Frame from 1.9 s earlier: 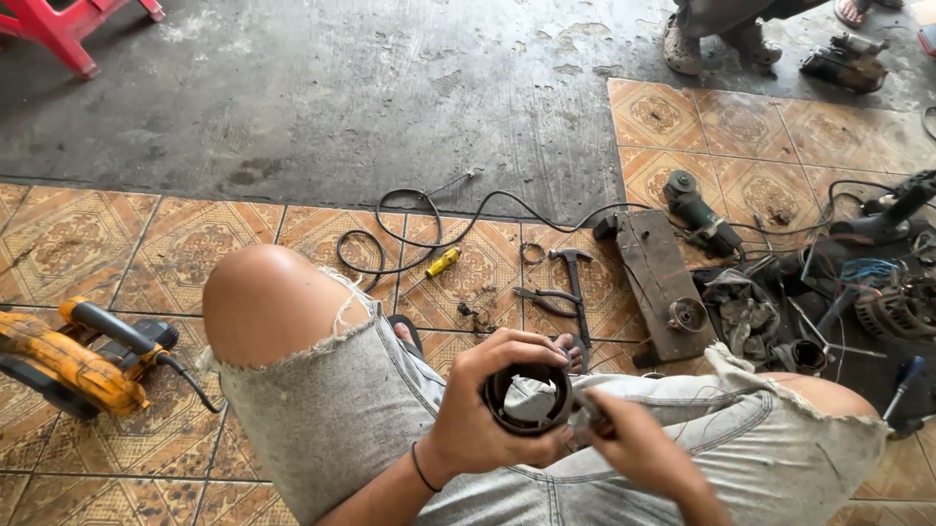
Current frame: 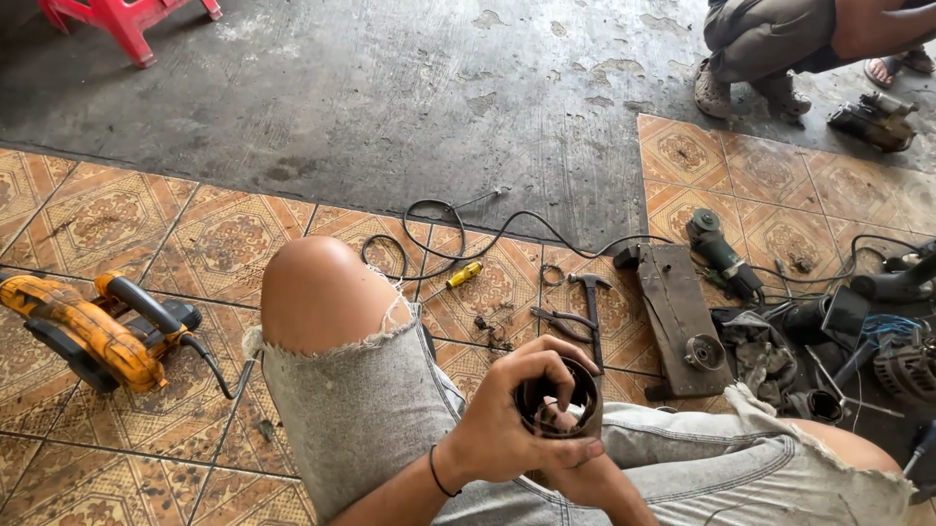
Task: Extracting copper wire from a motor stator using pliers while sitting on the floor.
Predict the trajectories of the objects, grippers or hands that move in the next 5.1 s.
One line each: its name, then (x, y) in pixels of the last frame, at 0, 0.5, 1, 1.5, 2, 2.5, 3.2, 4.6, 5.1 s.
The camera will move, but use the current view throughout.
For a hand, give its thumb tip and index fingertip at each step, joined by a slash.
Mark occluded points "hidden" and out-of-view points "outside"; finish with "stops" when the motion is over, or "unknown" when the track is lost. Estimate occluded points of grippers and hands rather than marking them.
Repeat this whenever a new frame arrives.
dark cylindrical motor stator: (559, 400) (548, 408) (553, 416) (552, 423) (560, 412) (559, 415) (572, 444) (566, 481) (570, 480)
red-handled long-nose pliers: hidden (573, 420) (569, 420) (612, 449) (628, 464) (680, 397) (648, 436) (637, 504) (637, 504)
thin copper wire: hidden (541, 466) (558, 454) (563, 447) (572, 457) (596, 465) (621, 475) (596, 508) (597, 500)
left hand: (596, 448)/(566, 404) (591, 455)/(557, 421) (588, 468)/(558, 394) (587, 469)/(557, 386) (590, 466)/(567, 375) (578, 472)/(570, 373) (572, 488)/(593, 406) (572, 517)/(594, 443) (580, 508)/(595, 435)

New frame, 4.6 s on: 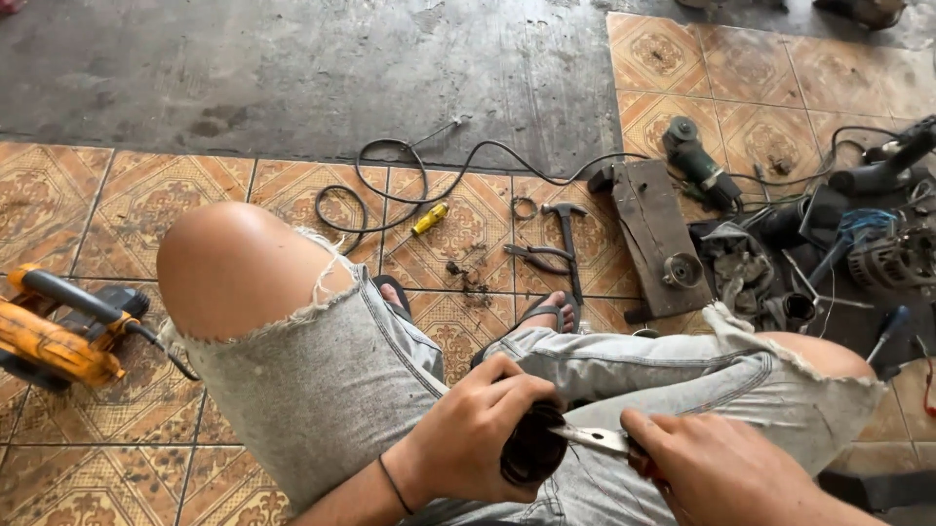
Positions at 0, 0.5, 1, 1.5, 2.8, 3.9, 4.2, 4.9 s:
dark cylindrical motor stator: (532, 443) (536, 441) (521, 435) (518, 432) (511, 411) (476, 373) (502, 416) (471, 398)
red-handled long-nose pliers: (614, 443) (614, 443) (620, 411) (616, 401) (655, 406) (588, 381) (527, 381) (524, 399)
thin copper wire: (573, 450) (573, 445) (573, 438) (595, 451) (599, 441) (445, 476) outside (422, 524)
left hand: (541, 478)/(560, 400) (549, 468)/(560, 391) (531, 469)/(544, 390) (527, 471)/(541, 390) (539, 450)/(558, 406) (524, 413)/(494, 384) (558, 458)/(517, 427) (515, 434)/(482, 398)
right hand: (669, 479)/(648, 458) (683, 479)/(656, 459) (653, 424)/(624, 404) (646, 418)/(644, 415) (662, 433)/(623, 385) (577, 416)/(571, 374) (532, 411)/(511, 398) (536, 403)/(532, 406)

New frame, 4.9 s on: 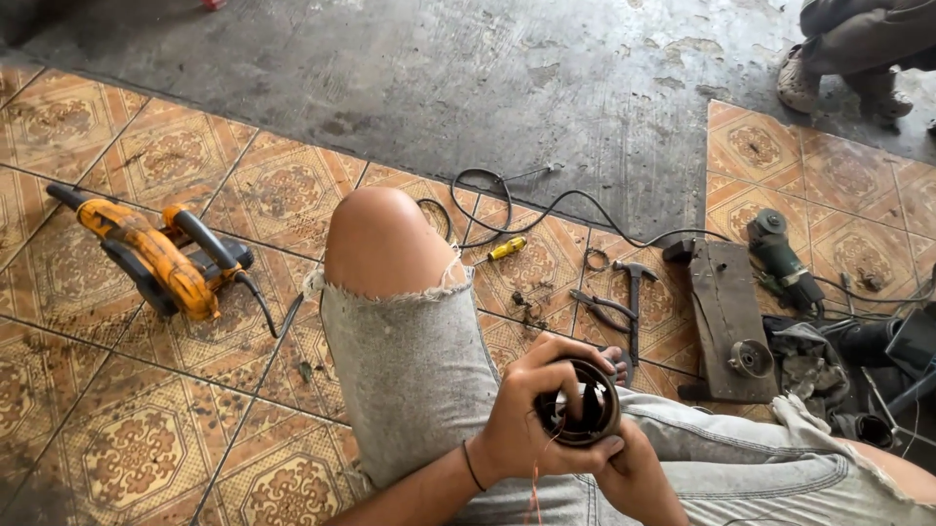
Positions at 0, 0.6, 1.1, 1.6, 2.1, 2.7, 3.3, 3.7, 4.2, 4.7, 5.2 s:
dark cylindrical motor stator: (576, 402) (543, 353) (548, 352) (589, 384) (592, 412) (587, 420) (601, 424) (609, 442) (607, 425) (604, 433) (615, 441)
red-handled long-nose pliers: (584, 433) (577, 447) (561, 466) (665, 432) (621, 414) (598, 404) (671, 406) (764, 378) (646, 446) (636, 431) (661, 434)
thin copper wire: (535, 489) (574, 404) (570, 412) (613, 376) (592, 399) (668, 343) (703, 360) (762, 504) stops
left hand: (614, 443)/(587, 404) (531, 317)/(529, 314) (538, 330)/(541, 316) (621, 423)/(591, 339) (618, 454)/(595, 362) (608, 453)/(581, 379) (602, 474)/(605, 383) (609, 493)/(630, 411) (615, 472)/(621, 392) (606, 476)/(615, 389) (616, 489)/(633, 432)
right hand: (597, 440)/(591, 442) (563, 475)/(560, 457) (544, 490)/(557, 486) (674, 478)/(655, 413) (675, 455)/(621, 384) (652, 444)/(606, 382) (671, 428)/(680, 421) (751, 415)/(739, 398) (660, 479)/(657, 426) (641, 457)/(663, 446) (681, 456)/(688, 436)

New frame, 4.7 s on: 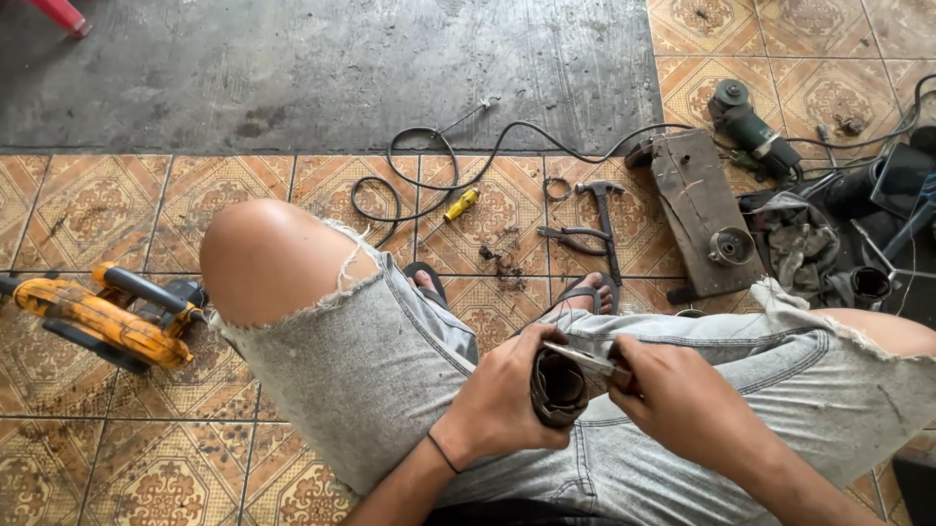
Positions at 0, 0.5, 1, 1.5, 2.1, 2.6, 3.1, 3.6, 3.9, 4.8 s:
dark cylindrical motor stator: (557, 386) (563, 395) (559, 399) (564, 390) (558, 391) (559, 382) (555, 382) (555, 386) (559, 369) (544, 364)
red-handled long-nose pliers: (603, 367) (627, 364) (705, 351) (699, 433) (605, 367) (670, 395) (617, 362) (611, 373) (602, 374) (601, 375)
left hand: (566, 429)/(561, 337) (569, 446)/(583, 379) (571, 444)/(585, 377) (578, 435)/(583, 357) (568, 434)/(564, 353) (573, 426)/(572, 342) (581, 431)/(577, 351) (567, 430)/(571, 354) (591, 392)/(556, 323) (582, 388)/(548, 320)
right hand: (612, 391)/(631, 375) (651, 381)/(653, 360) (721, 342)/(724, 320) (707, 458)/(686, 401) (611, 379)/(629, 384) (674, 412)/(688, 409) (630, 397)/(618, 344) (607, 395)/(612, 388) (595, 397)/(615, 391) (655, 384)/(619, 345)

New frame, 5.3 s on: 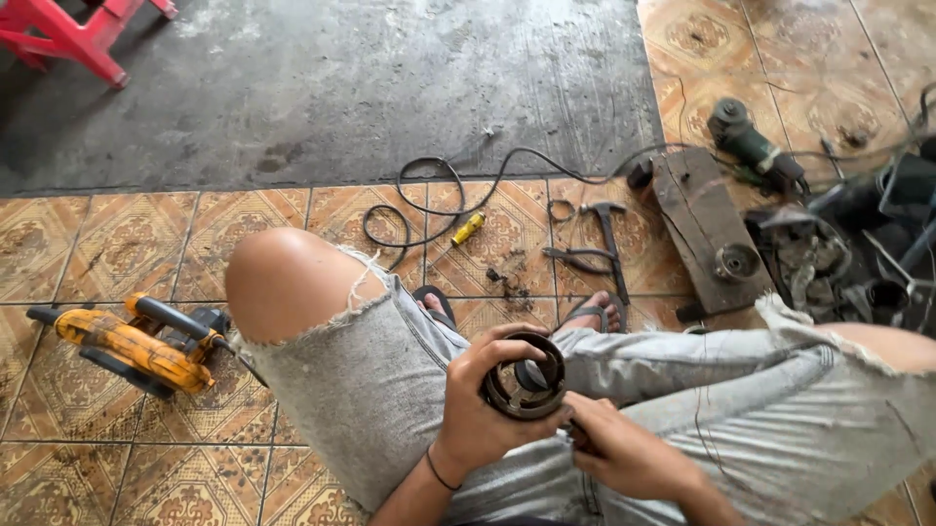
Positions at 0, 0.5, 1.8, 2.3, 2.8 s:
dark cylindrical motor stator: (524, 377) (500, 390) (508, 420) (512, 427) (488, 398)
red-handled long-nose pliers: (570, 425) (552, 406) hidden (593, 437) (578, 433)
thin copper wire: (702, 424) (702, 424) (702, 424) (553, 482) (670, 391)
left hand: (572, 412)/(541, 359) (549, 433)/(523, 375) (551, 474)/(541, 425) (546, 477)/(504, 443) (531, 441)/(468, 412)
right hand: (577, 456)/(547, 417) (544, 442)/(529, 407) unknown

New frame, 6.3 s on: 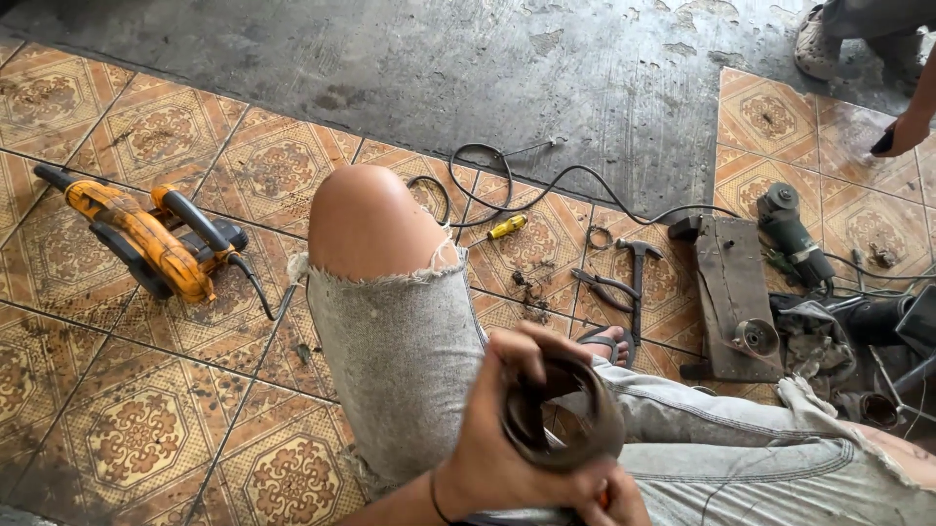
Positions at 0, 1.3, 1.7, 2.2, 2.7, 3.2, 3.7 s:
dark cylindrical motor stator: (562, 411) (538, 317) (539, 319) (553, 339) (600, 369) (600, 375) (602, 381)
red-handled long-nose pliers: (600, 494) (619, 363) (584, 400) (651, 434) (668, 399) (687, 402) (629, 391)
thin copper wire: (724, 482) (604, 346) (555, 372) (628, 430) (707, 494) (707, 494) hidden
left hand: (605, 460)/(541, 372) (531, 286)/(511, 277) (538, 294)/(524, 283) (584, 360)/(530, 262) (632, 419)/(606, 301) (628, 421)/(599, 295) (629, 428)/(606, 302)
right hand: (569, 489)/(582, 497) (653, 384)/(637, 319) (608, 430)/(601, 385) (665, 468)/(644, 403) (685, 443)/(675, 363) (708, 449)/(692, 367) (680, 428)/(652, 359)

